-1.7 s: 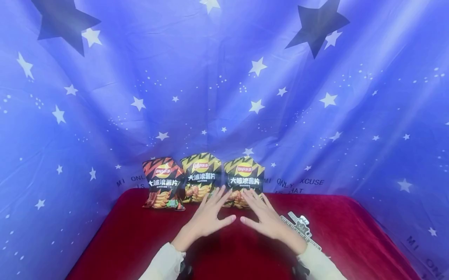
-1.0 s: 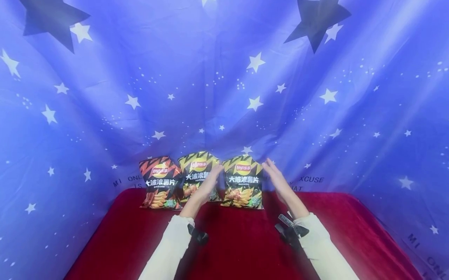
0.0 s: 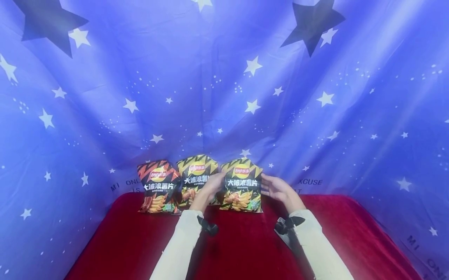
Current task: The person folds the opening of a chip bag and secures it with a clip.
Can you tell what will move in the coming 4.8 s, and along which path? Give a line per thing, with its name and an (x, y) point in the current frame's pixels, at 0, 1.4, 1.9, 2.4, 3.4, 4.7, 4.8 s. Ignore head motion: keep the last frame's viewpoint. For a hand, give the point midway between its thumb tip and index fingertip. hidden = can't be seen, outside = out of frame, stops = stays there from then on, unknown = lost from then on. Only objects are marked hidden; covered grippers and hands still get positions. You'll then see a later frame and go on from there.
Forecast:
yellow and black chip bag: (241, 185) (228, 180) (219, 193) (214, 200) (213, 203) stops
left hand: (231, 173) (212, 168) (202, 181) (201, 189) (203, 176) (217, 181) (217, 181)
right hand: (264, 176) (256, 171) (244, 184) (241, 191) (237, 195) stops

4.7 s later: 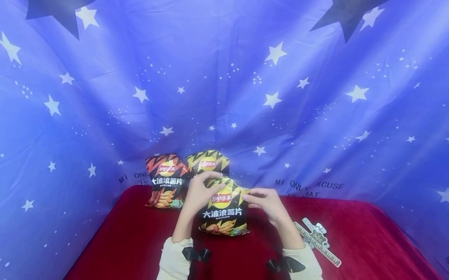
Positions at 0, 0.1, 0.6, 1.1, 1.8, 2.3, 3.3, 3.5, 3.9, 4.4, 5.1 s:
left hand: (229, 181) (229, 181) (230, 181) (230, 182) (229, 182) (228, 183) (221, 186) (222, 186) (227, 187) stops

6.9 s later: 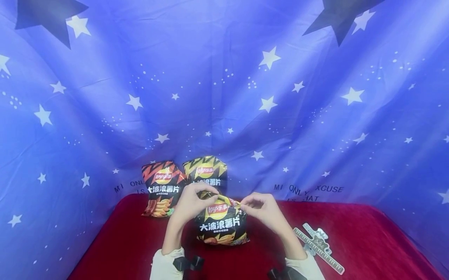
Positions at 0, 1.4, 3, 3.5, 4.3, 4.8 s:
black clip: hidden (307, 229) hidden (310, 231) (289, 191) (265, 182)
right hand: (246, 207) (292, 198) (327, 231) (325, 231) (300, 192) (278, 179)

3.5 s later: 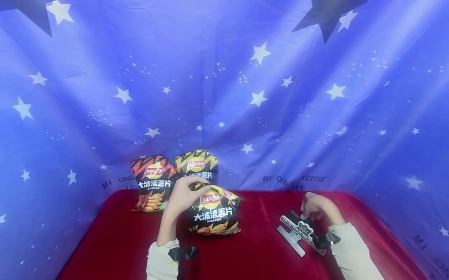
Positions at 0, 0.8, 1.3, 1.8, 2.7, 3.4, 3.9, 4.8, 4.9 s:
black clip: (297, 218) (278, 182) (256, 175) (250, 176) (247, 179) (244, 181) (241, 183) (235, 187) (234, 187)
right hand: (310, 217) (288, 183) (268, 171) (262, 173) (259, 177) (256, 178) (253, 180) (244, 183) (243, 184)

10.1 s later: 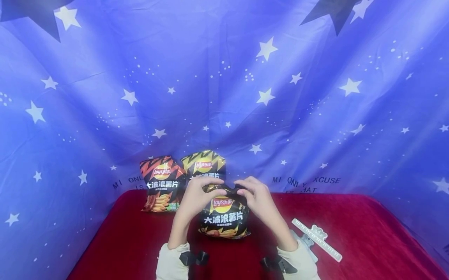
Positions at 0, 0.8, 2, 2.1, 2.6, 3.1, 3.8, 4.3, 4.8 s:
yellow and black chip bag: (224, 214) (222, 212) (222, 208) (223, 209) (236, 201) (278, 188) (291, 185) (292, 183) (291, 182)
black clip: (233, 193) (232, 188) (231, 186) (232, 187) (245, 176) (284, 164) (305, 167) stops
left hand: (231, 187) (225, 182) (206, 185) (207, 184) (219, 180) (257, 166) (279, 172) (283, 184) (281, 187)
right hand: (241, 188) (242, 188) (249, 196) (250, 196) (264, 185) (306, 172) (324, 177) (323, 184) (322, 186)

